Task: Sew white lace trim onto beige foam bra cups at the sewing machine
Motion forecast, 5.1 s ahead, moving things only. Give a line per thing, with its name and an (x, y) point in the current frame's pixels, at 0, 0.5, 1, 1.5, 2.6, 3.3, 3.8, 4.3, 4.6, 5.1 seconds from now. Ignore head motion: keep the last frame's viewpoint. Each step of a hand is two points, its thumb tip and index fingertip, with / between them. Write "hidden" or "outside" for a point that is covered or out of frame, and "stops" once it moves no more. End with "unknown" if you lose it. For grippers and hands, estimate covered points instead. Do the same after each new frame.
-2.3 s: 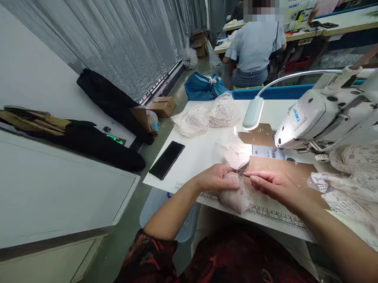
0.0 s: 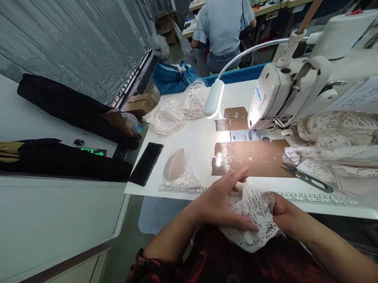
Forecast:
beige foam bra cup with white lace: (253, 219) (252, 199) (255, 193) (248, 189) (245, 195) (247, 195) (255, 193) (233, 158) (232, 136) (234, 147)
left hand: (258, 240)/(251, 170) (239, 185)/(240, 182) (254, 193)/(255, 195) (253, 177)/(244, 177) (244, 203)/(240, 172) (244, 186)/(243, 188) (257, 192)/(251, 182) (225, 145)/(217, 153) (242, 142)/(241, 148) (269, 172)/(261, 176)
right hand: (255, 230)/(253, 233) (259, 194)/(248, 167) (255, 192)/(247, 200) (253, 186)/(253, 191) (246, 188)/(249, 192) (248, 182)/(249, 188) (254, 176)/(258, 186) (267, 161)/(263, 164) (271, 147)/(263, 151) (260, 154)/(253, 155)

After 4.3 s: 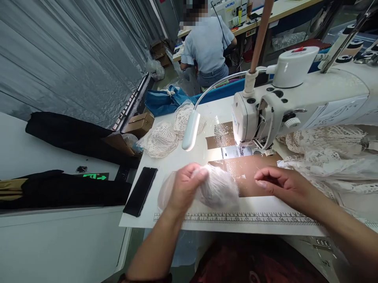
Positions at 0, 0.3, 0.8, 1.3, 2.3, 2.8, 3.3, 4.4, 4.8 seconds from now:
beige foam bra cup with white lace: (219, 187) (221, 157) (226, 167) (227, 165) (224, 159) (182, 172) stops
beige foam bra cup with white lace: (167, 190) (167, 190) (167, 190) (167, 190) (167, 190) (173, 197) (189, 209) (255, 201) (237, 199)
left hand: (210, 171)/(206, 179) (233, 161)/(234, 166) (259, 197)/(254, 201) (241, 162)/(246, 160) (235, 160)/(236, 149) (159, 194)/(159, 197) (176, 206)/(175, 207) (216, 223)/(218, 187) (208, 212)/(218, 205)
right hand: (256, 183)/(255, 185) (261, 166)/(255, 170) (253, 171)/(247, 171) (256, 166)/(243, 161) (256, 165)/(244, 159) (252, 172)/(243, 167) (197, 208)/(197, 193) (290, 264)/(281, 239) (255, 202)/(260, 206)

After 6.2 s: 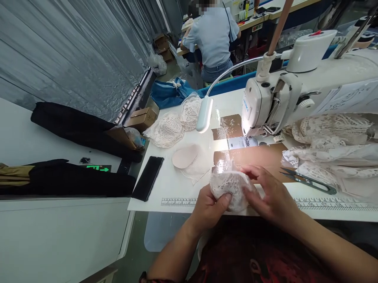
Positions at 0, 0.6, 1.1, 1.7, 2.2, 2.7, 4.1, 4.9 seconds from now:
beige foam bra cup with white lace: (232, 189) (239, 194) (237, 186) (248, 195) (242, 200) (244, 198) (231, 149) (230, 147)
left hand: (230, 195)/(234, 191) (230, 199)/(236, 194) (232, 195)/(234, 174) (222, 194)/(217, 170) (242, 210)/(241, 195) (246, 187)/(246, 188) (255, 161)/(251, 164) (245, 148)/(247, 144)
right hand: (249, 192)/(243, 170) (249, 186)/(250, 196) (244, 187)/(244, 195) (248, 188)/(250, 190) (247, 186)/(254, 197) (250, 183)/(257, 193) (260, 159)/(250, 159) (265, 154)/(247, 148)

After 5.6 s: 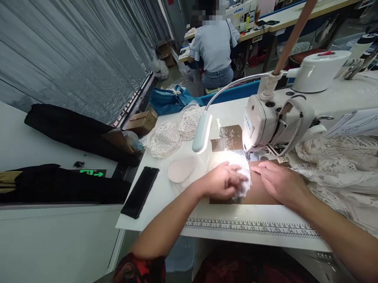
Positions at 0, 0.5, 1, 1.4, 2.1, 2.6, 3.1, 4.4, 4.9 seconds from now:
beige foam bra cup with white lace: (232, 173) (245, 191) (244, 191) (243, 191) (239, 184) (235, 171) (232, 171) stops
left hand: (232, 188)/(241, 193) (252, 194)/(252, 180) (247, 190)/(247, 178) (246, 190)/(247, 176) (244, 180)/(246, 160) (239, 179)/(246, 166) (239, 170)/(236, 174) (243, 180)/(251, 173) (244, 177)/(249, 165)
right hand: (266, 174)/(251, 170) (262, 172)/(249, 167) (262, 178)/(253, 180) (265, 177)/(258, 182) (263, 170)/(249, 162) (269, 171)/(254, 167) (264, 176)/(252, 174) (265, 183)/(254, 184) (266, 183)/(257, 185)

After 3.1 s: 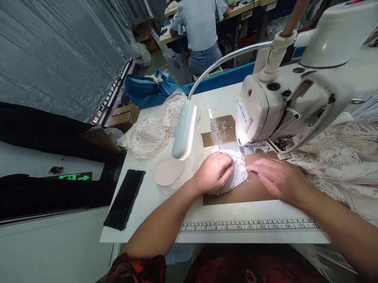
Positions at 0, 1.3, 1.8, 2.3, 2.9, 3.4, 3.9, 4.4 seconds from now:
beige foam bra cup with white lace: (226, 169) (222, 169) (224, 169) (223, 164) (220, 158) (216, 153) (225, 171) (226, 172)
left hand: (233, 168)/(230, 172) (238, 179)/(246, 169) (238, 174)/(243, 161) (234, 173)/(244, 162) (231, 166)/(241, 159) (225, 159)/(239, 151) (232, 165)/(225, 166) (237, 169)/(241, 161)
right hand: (260, 172)/(247, 170) (260, 179)/(249, 181) (262, 179)/(252, 182) (259, 170)/(249, 168) (261, 165)/(245, 160) (259, 166)/(243, 157) (259, 164)/(245, 156) (256, 166)/(241, 161)

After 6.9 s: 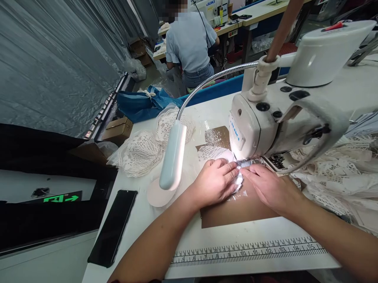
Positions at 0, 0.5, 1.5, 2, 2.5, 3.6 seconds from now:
beige foam bra cup with white lace: (220, 170) (220, 168) (218, 168) (219, 170) (220, 167) (212, 158)
left hand: (238, 185)/(240, 171) (237, 182)/(233, 179) (238, 179)/(235, 178) (242, 187)/(241, 179) (242, 185)/(240, 170) (218, 164)/(215, 151)
right hand: (257, 178)/(240, 169) (258, 177)/(243, 169) (256, 180)/(243, 176) stops

